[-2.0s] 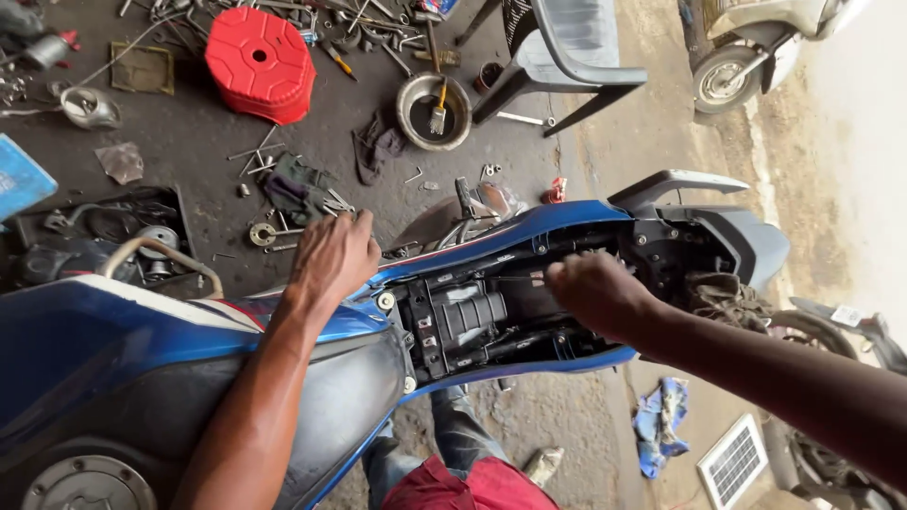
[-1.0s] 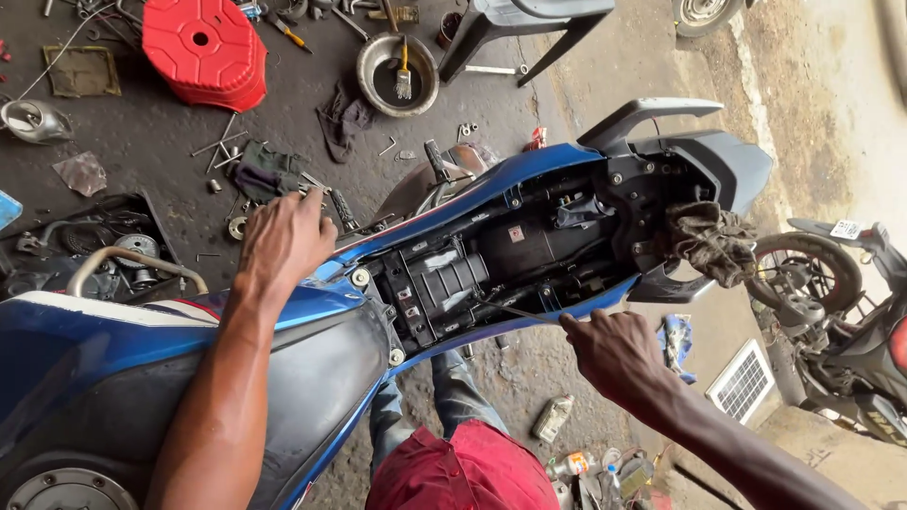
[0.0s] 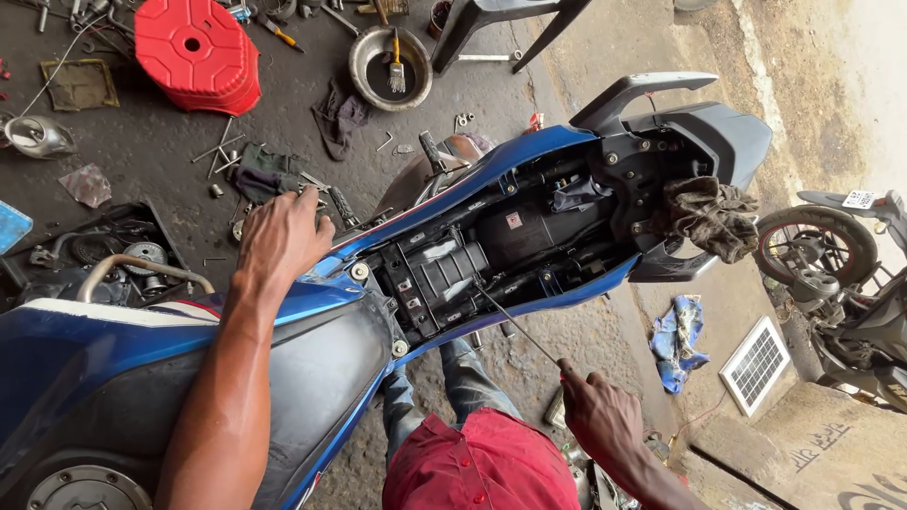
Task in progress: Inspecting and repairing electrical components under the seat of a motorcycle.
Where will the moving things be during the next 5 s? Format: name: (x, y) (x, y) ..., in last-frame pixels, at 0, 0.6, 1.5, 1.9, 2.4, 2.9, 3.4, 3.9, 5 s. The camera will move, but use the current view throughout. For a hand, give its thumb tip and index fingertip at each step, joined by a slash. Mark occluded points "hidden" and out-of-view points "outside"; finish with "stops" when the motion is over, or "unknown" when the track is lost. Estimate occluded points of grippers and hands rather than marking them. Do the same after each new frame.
long red-handled screwdriver: (537, 346) (536, 339) (539, 304) (539, 307) (533, 312) (536, 307) (533, 303) (539, 302) (533, 297)
right hand: (564, 382)/(563, 362) (563, 363)/(560, 355) (580, 308)/(565, 305) (579, 311)/(563, 306) (567, 333)/(575, 319) (567, 317)/(582, 305) (562, 307)/(568, 287) (565, 304)/(587, 302) (573, 309)/(582, 299)

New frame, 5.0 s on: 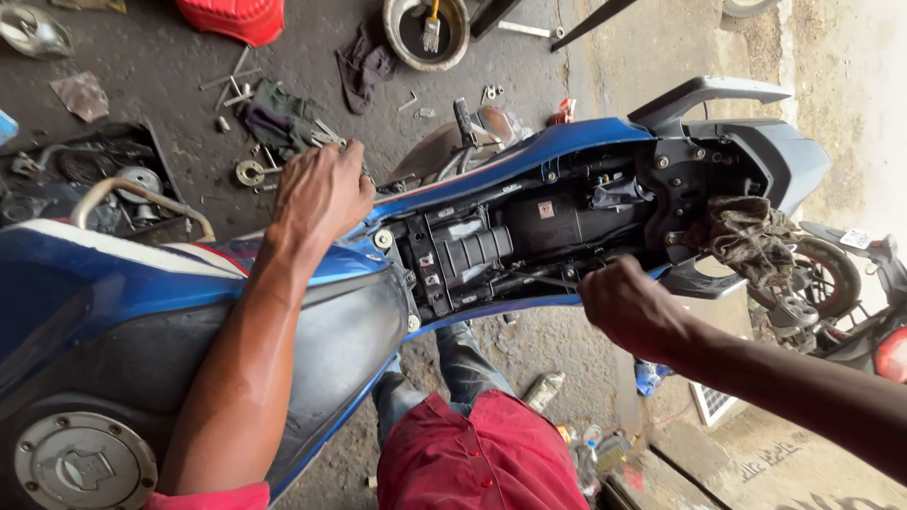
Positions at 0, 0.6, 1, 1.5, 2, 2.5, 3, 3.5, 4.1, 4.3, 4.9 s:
long red-handled screwdriver: (560, 283) (565, 288) (538, 338) (524, 332) (504, 332) (488, 318) (486, 317) (490, 330) stops
right hand: (600, 301)/(612, 292) (590, 298)/(623, 314) (572, 352)/(571, 359) (550, 354)/(559, 349) (531, 352)/(536, 349) (529, 335)/(533, 329) (513, 342)/(526, 335) (523, 348)/(527, 347) (523, 361)/(512, 339) (514, 360)/(519, 356) (531, 366)/(522, 340)

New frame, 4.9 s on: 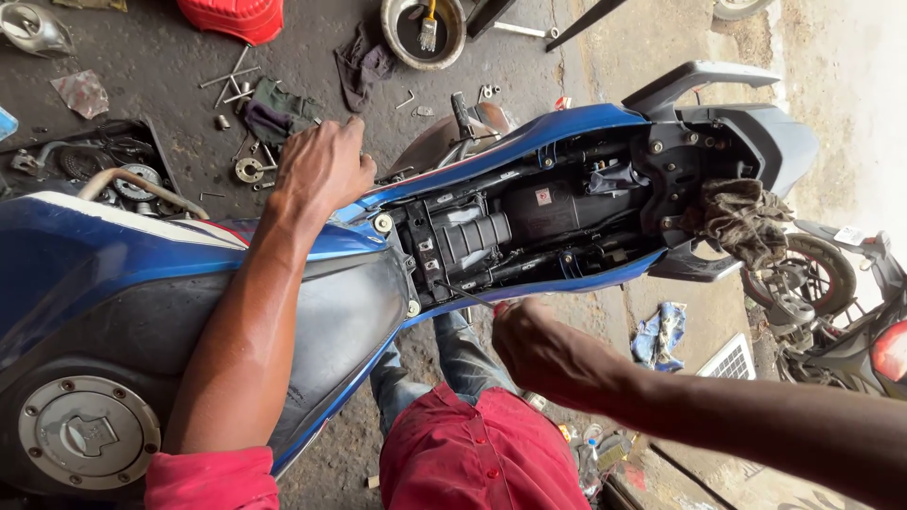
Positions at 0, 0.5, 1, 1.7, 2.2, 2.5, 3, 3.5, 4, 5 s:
long red-handled screwdriver: (490, 306) (491, 314) (495, 316) (491, 307) (503, 304) (485, 302) (500, 301) (504, 306) (494, 303) (570, 407)
left hand: (362, 155)/(346, 144) (362, 154)/(348, 145) (360, 156)/(347, 147) (362, 157)/(347, 148) (359, 147)/(346, 138) (358, 143)/(346, 135) (359, 141)/(350, 134) (360, 143)/(352, 134) (365, 148)/(358, 143) (388, 141)/(371, 129)
right hand: (529, 338)/(520, 312) (521, 348)/(521, 320) (515, 330)/(526, 331) (509, 338)/(508, 304) (526, 311)/(539, 319) (522, 319)/(536, 309) (522, 317)/(543, 318) (518, 324)/(532, 316) (525, 326)/(504, 292) (570, 459)/(572, 453)

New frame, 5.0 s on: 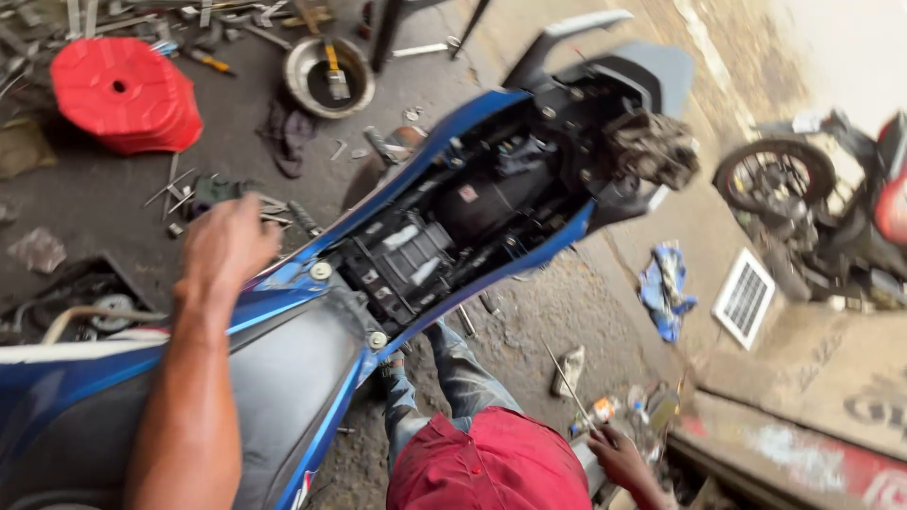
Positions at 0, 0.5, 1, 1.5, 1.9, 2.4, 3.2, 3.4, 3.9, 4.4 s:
long red-handled screwdriver: (571, 388) (542, 402) (576, 423) (529, 341) (417, 353) (398, 353) (399, 356) (405, 348) (393, 318) (387, 309)
left hand: (269, 221)/(252, 216) (266, 222)/(249, 213) (263, 232)/(254, 229) (250, 247)/(239, 239) (248, 251)/(241, 245) (245, 246)/(243, 240) (251, 245)/(244, 239) (251, 245)/(243, 238) (255, 247)/(249, 240) (258, 245)/(257, 241)
right hand: (586, 440)/(589, 432) (564, 451)/(562, 438) (598, 446)/(591, 421) (574, 383)/(560, 348) (478, 379)/(454, 352) (459, 376)/(438, 350) (455, 377)/(437, 354) (468, 361)/(456, 353) (446, 316)/(412, 293) (442, 305)/(412, 287)

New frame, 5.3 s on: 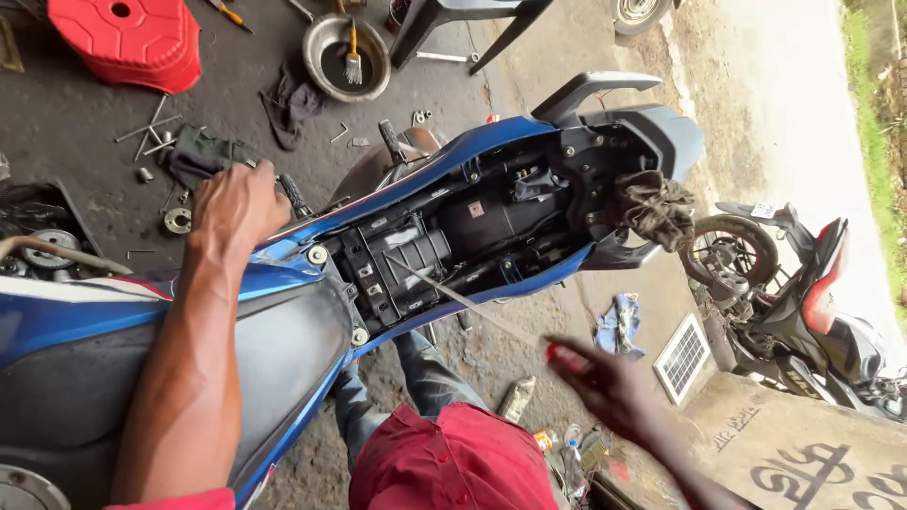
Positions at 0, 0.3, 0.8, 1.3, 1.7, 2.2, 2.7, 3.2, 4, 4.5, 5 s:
long red-handled screwdriver: (489, 317) (475, 308) (443, 271) stops
dirty brown rag: (656, 210) (656, 210) (656, 210) (656, 210) (643, 187) (588, 181) (589, 175) (614, 160) (563, 165) (541, 159) (532, 160)
left hand: (273, 193)/(262, 186) (290, 192)/(272, 180) (290, 193)/(270, 181) (290, 197)/(268, 187) (291, 198)/(269, 184) (295, 195)/(273, 184) (293, 199)/(272, 185) (295, 201)/(274, 185) (286, 202)/(266, 191) (278, 204)/(258, 198) (278, 203)/(257, 197)
right hand: (549, 374)/(543, 352) (505, 374)/(503, 363) (424, 334)/(434, 311) (604, 216)/(650, 197) (634, 199)/(651, 175) (556, 187)/(560, 169) (555, 186)/(563, 165) (597, 173)/(606, 152) (542, 171)/(539, 159) (526, 181)/(524, 160) (534, 176)/(531, 166)

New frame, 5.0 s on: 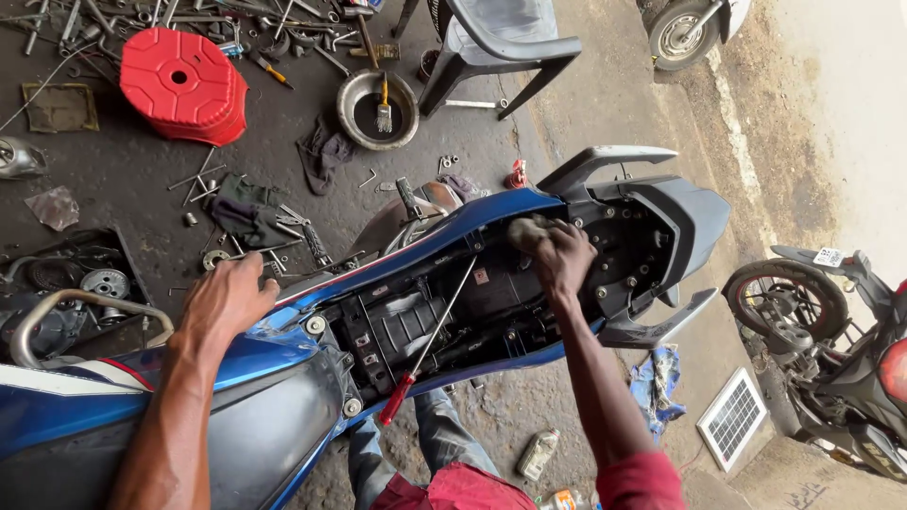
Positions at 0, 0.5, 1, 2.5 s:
dirty brown rag: (539, 234) (426, 282) (407, 282) (398, 284)
right hand: (541, 249)/(538, 237) (408, 297)/(406, 280) (406, 299)/(406, 269) (394, 308)/(390, 306)

